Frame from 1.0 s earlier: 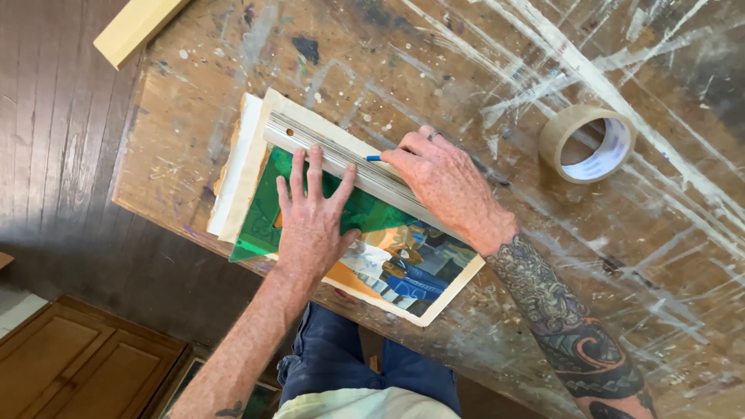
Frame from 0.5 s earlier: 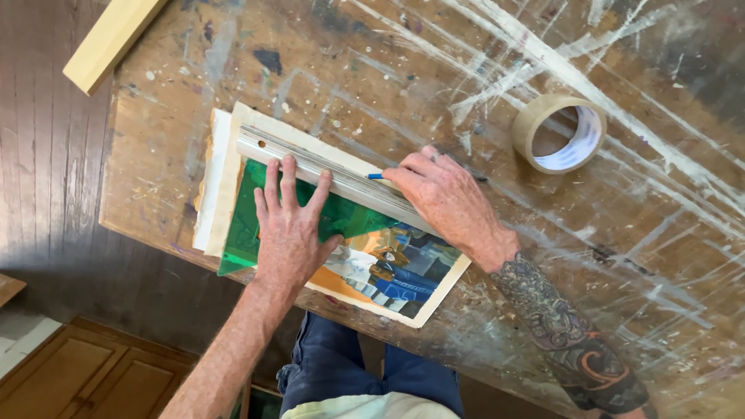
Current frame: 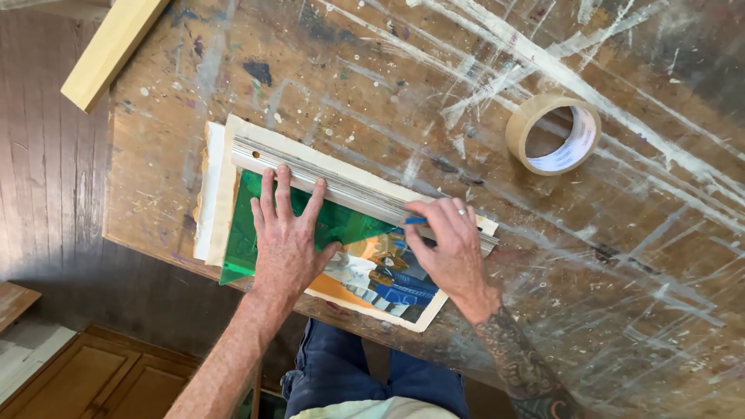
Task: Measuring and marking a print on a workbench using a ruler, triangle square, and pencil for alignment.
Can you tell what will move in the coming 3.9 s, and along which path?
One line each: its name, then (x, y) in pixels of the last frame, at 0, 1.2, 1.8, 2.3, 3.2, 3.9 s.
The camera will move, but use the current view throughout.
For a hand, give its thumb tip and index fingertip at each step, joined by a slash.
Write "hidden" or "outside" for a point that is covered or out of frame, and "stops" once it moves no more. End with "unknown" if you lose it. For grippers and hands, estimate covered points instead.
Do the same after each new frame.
blue pencil: (419, 221) (341, 246) stops
green transparent triangle square: (282, 226) (267, 223) (277, 226) (279, 224) (269, 224) (267, 225)
left hand: (335, 247)/(323, 184) (327, 240)/(308, 186) (270, 196)/(274, 170) (283, 198)/(275, 154) (269, 189)/(242, 143) (266, 188)/(236, 141)
right hand: (411, 226)/(405, 209) (334, 212)/(339, 197) (339, 215)/(338, 198) stops

